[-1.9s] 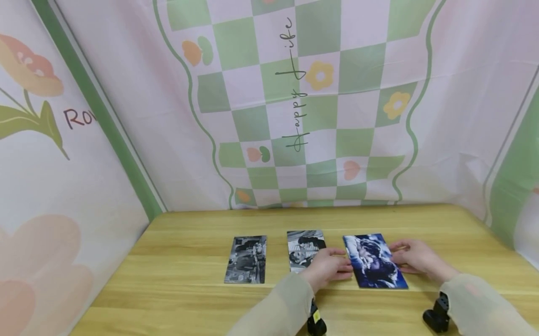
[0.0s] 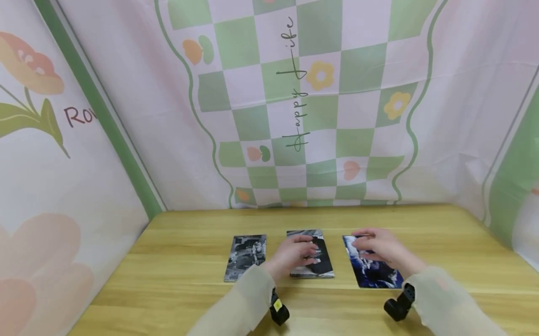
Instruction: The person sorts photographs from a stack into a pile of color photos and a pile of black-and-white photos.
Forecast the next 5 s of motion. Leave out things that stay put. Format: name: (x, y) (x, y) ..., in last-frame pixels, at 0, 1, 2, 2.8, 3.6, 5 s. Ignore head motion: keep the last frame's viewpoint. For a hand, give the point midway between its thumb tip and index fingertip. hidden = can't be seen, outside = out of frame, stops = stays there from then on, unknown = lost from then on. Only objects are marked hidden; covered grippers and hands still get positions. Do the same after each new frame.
left hand: (324, 242) (300, 245) stops
right hand: (364, 239) (346, 247) (342, 250) (340, 251) (339, 250) (337, 246)

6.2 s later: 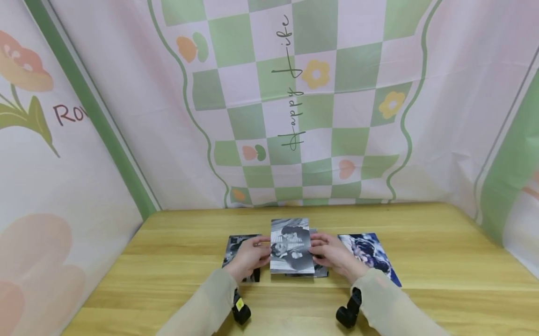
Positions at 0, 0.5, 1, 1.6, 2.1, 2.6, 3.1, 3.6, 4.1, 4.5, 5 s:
black-and-white photo of a couple with striped background: (291, 245) (282, 246) (264, 248) (246, 254) (241, 258) stops
left hand: (282, 243) (273, 243) (256, 248) (239, 253) (235, 256) (235, 258) (236, 259) (236, 258) (237, 250) (246, 246) (265, 240)
right hand: (320, 243) (312, 243) (293, 246) (275, 251) (270, 256) (270, 257) (269, 255) (270, 254) (273, 246) (278, 241) (295, 231)

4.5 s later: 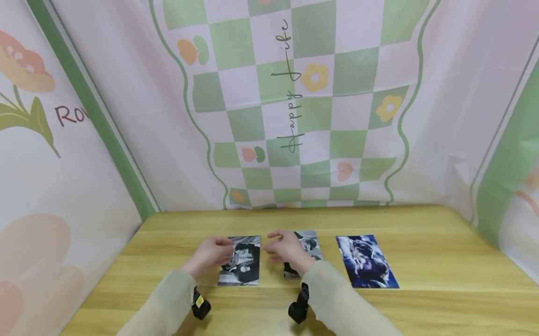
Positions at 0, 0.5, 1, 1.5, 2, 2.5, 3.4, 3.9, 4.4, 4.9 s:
left hand: (245, 247) (264, 241) (281, 241) (292, 246) (298, 253) (298, 253) (295, 254) (294, 253) stops
right hand: (276, 242) (294, 233) (312, 232) (323, 237) (330, 245) stops

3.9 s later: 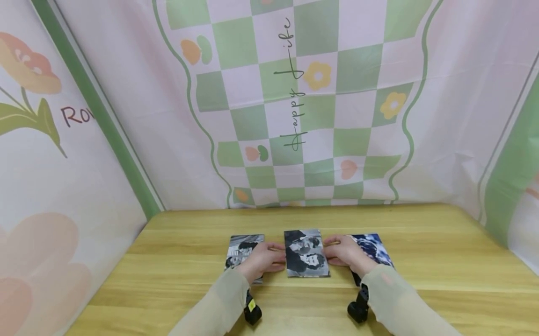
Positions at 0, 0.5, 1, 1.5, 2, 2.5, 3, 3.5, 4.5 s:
black-and-white close-up photo of two faces: (306, 253) (305, 251) (305, 248) (304, 248) (305, 247) (296, 245) (271, 245) (253, 250) (244, 258)
left hand: (297, 252) (296, 249) (296, 249) (295, 248) (297, 247) (287, 245) (263, 245) (244, 250) (237, 261)
right hand: (334, 248) (333, 247) (333, 244) (332, 243) (332, 242) (324, 241) (299, 241) (281, 247) (272, 254)

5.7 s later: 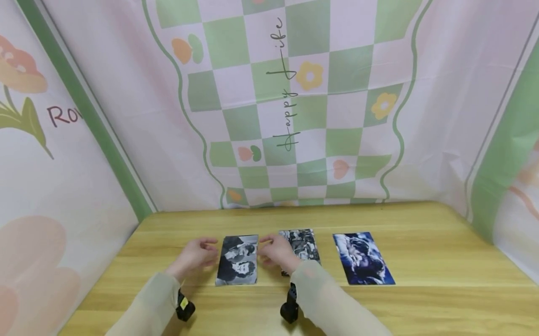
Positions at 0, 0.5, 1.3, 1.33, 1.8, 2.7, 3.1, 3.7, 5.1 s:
left hand: (229, 249) (243, 247) (272, 249) (272, 249) (285, 251) stops
right hand: (270, 248) (274, 241) (299, 240) (301, 239) (312, 241) (326, 244) stops

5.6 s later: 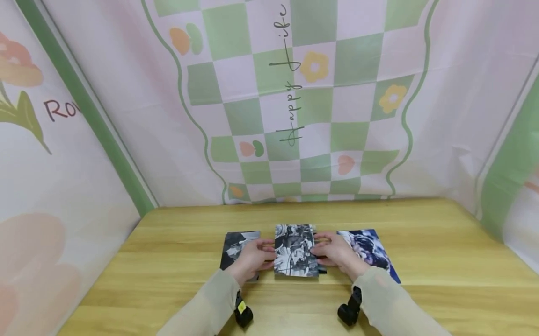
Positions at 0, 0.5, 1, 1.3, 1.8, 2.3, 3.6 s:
black-and-white photo of a busy group scene: (296, 249) (286, 249) (268, 248) (257, 250) (245, 254) (239, 254) (239, 256)
left hand: (287, 247) (278, 247) (262, 247) (250, 251) (238, 254) (232, 256) (230, 254)
right hand: (324, 244) (314, 243) (298, 242) (286, 244) (274, 248) (268, 249) (268, 249)

